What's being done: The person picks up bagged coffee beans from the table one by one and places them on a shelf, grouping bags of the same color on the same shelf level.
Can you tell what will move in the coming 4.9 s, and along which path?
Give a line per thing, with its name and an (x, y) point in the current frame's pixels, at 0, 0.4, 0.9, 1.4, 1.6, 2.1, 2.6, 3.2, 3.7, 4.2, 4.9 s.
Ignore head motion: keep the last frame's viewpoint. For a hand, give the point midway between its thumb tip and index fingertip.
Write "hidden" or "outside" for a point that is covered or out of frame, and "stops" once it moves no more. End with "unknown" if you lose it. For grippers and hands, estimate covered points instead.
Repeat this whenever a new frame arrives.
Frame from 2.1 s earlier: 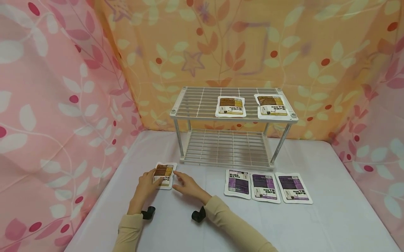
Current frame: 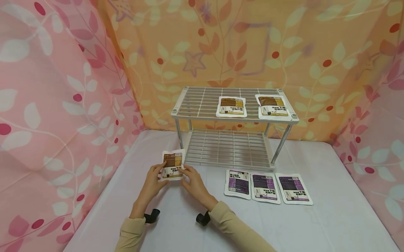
brown and yellow coffee bag: (172, 165) (177, 161) (181, 156) (185, 149) (186, 146) (189, 139) (190, 131) (190, 121) (191, 114) (193, 110) (193, 106)
left hand: (166, 172) (170, 168) (174, 164) (177, 158) (178, 156) (179, 150) (181, 144) (181, 135) (180, 128) (182, 120) (183, 116)
right hand: (179, 175) (184, 171) (188, 166) (191, 161) (192, 158) (194, 153) (196, 145) (196, 136) (196, 128) (197, 120) (196, 116)

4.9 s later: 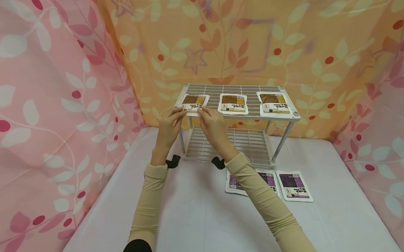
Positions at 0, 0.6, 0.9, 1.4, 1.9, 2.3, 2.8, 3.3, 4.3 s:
left hand: (184, 113) (186, 113) (186, 113) (186, 115) (191, 122) (195, 127) (204, 135) (214, 143) (223, 156)
right hand: (198, 113) (197, 112) (198, 112) (199, 115) (204, 122) (207, 128) (209, 135) (216, 140) (234, 148)

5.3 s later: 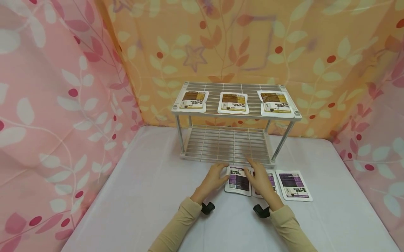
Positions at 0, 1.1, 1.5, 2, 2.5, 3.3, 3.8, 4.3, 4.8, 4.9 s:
purple coffee bag: (238, 181) (238, 181) (237, 181) (235, 180) (232, 177) (226, 166) (221, 160) (215, 157) (209, 153) (208, 152)
left hand: (229, 171) (230, 177) (231, 178) (229, 182) (226, 182) (220, 173) (214, 167) (208, 163) (203, 159) (203, 158)
right hand: (246, 164) (245, 178) (243, 180) (240, 181) (238, 181) (231, 173) (225, 169) (219, 165) (213, 162) (212, 161)

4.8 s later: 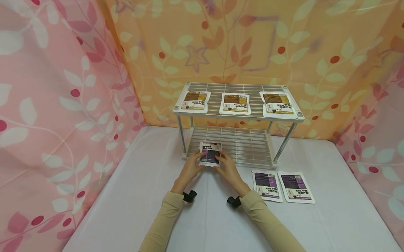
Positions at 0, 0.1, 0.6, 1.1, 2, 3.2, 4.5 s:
purple coffee bag: (210, 154) (210, 153) (206, 150) (203, 148) stops
left hand: (204, 160) (204, 158) (202, 156) (199, 154) (201, 153) (218, 159) (240, 175)
right hand: (214, 162) (213, 161) (209, 158) (205, 156) (204, 155) (221, 158) (253, 167)

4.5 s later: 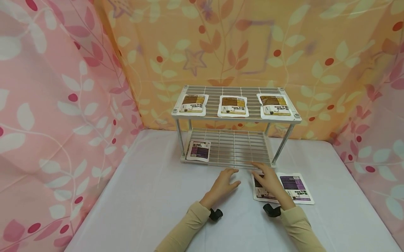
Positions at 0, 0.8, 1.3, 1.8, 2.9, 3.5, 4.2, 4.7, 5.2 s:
purple coffee bag: (263, 189) (263, 189) (263, 189) (265, 186) (260, 183) (254, 178) (245, 172) (239, 167) (234, 162)
left hand: (239, 177) (252, 183) (256, 184) (257, 185) (255, 187) (248, 186) (237, 181) (231, 176) (227, 171)
right hand: (252, 169) (269, 175) (275, 181) (273, 184) (266, 185) (260, 183) (251, 180) (245, 176) (239, 171)

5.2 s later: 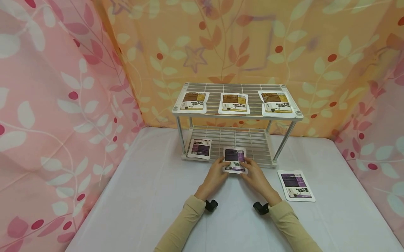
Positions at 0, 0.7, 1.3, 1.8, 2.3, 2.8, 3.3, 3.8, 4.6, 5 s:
purple coffee bag: (235, 160) (230, 153) (229, 151) stops
left hand: (228, 169) (224, 161) (223, 158) (225, 158) (226, 158) (231, 160) (240, 166) (249, 173) (264, 183) (276, 189)
right hand: (240, 169) (235, 162) (233, 159) (232, 158) (233, 158) (239, 161) (247, 166) (257, 169) (273, 171) (285, 173)

